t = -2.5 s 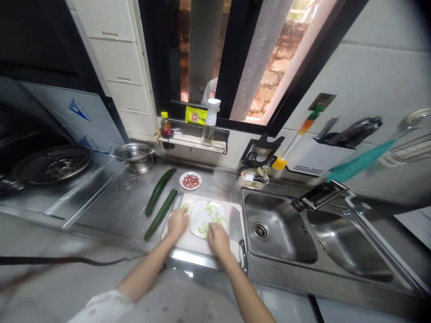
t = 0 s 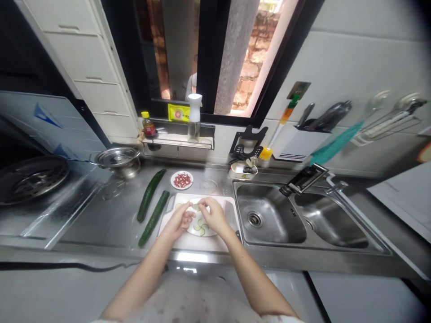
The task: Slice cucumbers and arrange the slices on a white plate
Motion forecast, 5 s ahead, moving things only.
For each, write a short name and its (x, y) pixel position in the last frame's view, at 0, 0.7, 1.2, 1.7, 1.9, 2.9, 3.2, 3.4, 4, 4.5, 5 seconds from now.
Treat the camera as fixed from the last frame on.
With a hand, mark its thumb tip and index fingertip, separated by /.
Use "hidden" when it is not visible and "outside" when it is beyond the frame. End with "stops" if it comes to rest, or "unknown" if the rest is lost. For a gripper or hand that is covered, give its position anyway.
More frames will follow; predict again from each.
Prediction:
left hand: (191, 202)/(193, 205) (194, 207)/(191, 198) (195, 206)/(190, 197) (195, 207)/(190, 193) (195, 208)/(192, 193) (190, 206)/(191, 200) (188, 207)/(192, 202) (188, 207)/(192, 202) (189, 208)/(191, 207) stops
right hand: (202, 205)/(199, 206) (199, 208)/(196, 210) (199, 208)/(197, 210) (199, 209)/(197, 211) (199, 209)/(197, 211) (197, 211)/(194, 214) (196, 211)/(194, 213) (195, 211)/(194, 212) (193, 215)/(192, 213) stops

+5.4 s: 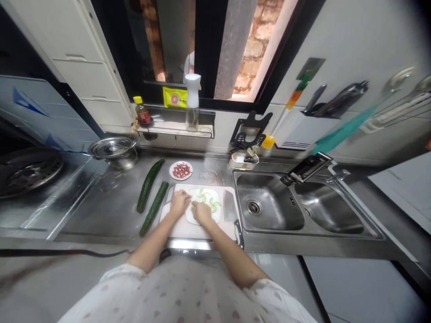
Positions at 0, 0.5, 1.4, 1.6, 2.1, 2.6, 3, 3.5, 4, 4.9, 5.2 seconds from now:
pale green cucumber slice: hidden hidden (179, 196) (179, 196) (178, 196) (196, 199) (198, 201) (200, 198) (200, 199) (196, 198) (194, 198)
left hand: (189, 200)/(191, 198) (189, 200)/(191, 197) (178, 198)/(177, 197) (178, 197)/(176, 196) (179, 197)/(179, 196) (195, 202)/(195, 197) (198, 202)/(196, 196) (195, 197)/(204, 207) (199, 197)/(202, 201) (195, 198)/(191, 195) (193, 198)/(190, 196)
right hand: (194, 207)/(193, 206) (194, 207)/(193, 205) (214, 210)/(211, 208) (215, 211)/(211, 209) (213, 211)/(210, 207) (204, 199)/(202, 193) (201, 202)/(198, 202) (204, 197)/(204, 200) (205, 198)/(204, 202) (202, 196)/(203, 199) (200, 195)/(199, 196)

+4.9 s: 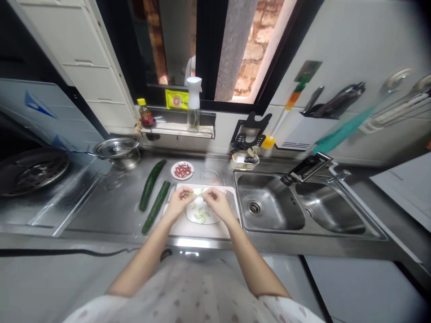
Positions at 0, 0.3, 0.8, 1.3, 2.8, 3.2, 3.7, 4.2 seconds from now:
left hand: (196, 196)/(193, 193) (194, 196)/(191, 194) (189, 202)/(189, 200) (189, 201)/(189, 199) (191, 202)/(191, 205) stops
right hand: (203, 194)/(204, 197) (201, 194)/(200, 195) (198, 198)/(197, 199) (198, 197)/(197, 199) (195, 204)/(194, 206) (198, 203)/(197, 202) stops

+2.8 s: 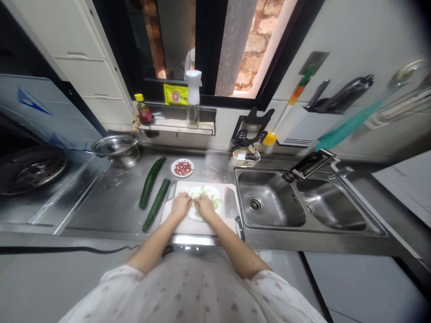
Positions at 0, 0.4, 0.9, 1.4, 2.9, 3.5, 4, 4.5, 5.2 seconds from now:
small red garnish piece: hidden hidden hidden hidden hidden hidden hidden (186, 168) (201, 178)
left hand: (191, 200)/(191, 202) (191, 203)/(194, 201) (190, 203)/(193, 202) (190, 203)/(192, 202) (179, 202)/(183, 196) (177, 175)/(177, 171) (192, 170)/(193, 169) (193, 169)/(193, 170) (201, 180)/(200, 181)
right hand: (195, 202)/(195, 203) (198, 200)/(197, 200) (200, 201)/(198, 201) (201, 202)/(199, 202) (227, 211)/(223, 206) (220, 209)/(215, 206) (221, 209)/(218, 206) (223, 210)/(220, 207) (210, 179)/(209, 180)

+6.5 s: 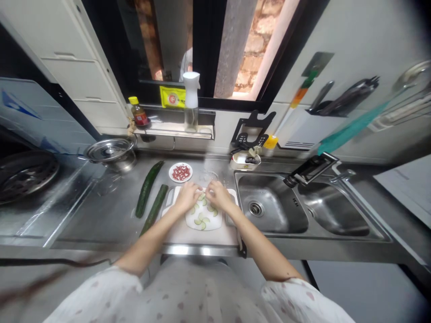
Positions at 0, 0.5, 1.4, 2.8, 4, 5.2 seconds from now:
left hand: (200, 192)/(201, 190) (195, 193)/(195, 193) (202, 196)/(201, 197) (203, 196)/(201, 196) (176, 185)/(176, 183) (182, 180)/(183, 179)
right hand: (207, 191)/(206, 193) (208, 194)/(207, 195) (206, 197)/(205, 199) (207, 197)/(207, 197) (218, 211)/(216, 212) (219, 213)/(217, 214)

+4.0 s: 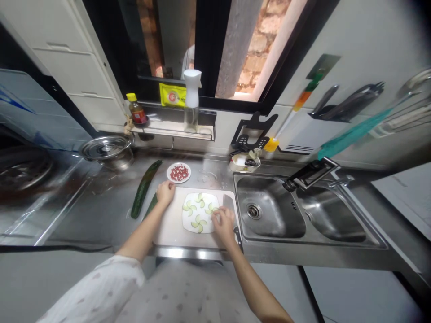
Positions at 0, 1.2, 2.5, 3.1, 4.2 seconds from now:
small red garnish piece: hidden (178, 177) (203, 197) (203, 201) (210, 210)
left hand: (173, 185)/(174, 184) (180, 181)/(181, 180) (203, 200)/(201, 198) (203, 203)/(202, 200) (205, 209)/(206, 208)
right hand: (215, 214)/(213, 215) (216, 216)/(214, 217) (205, 198)/(203, 200) (206, 201)/(205, 203) (215, 209)/(214, 210)

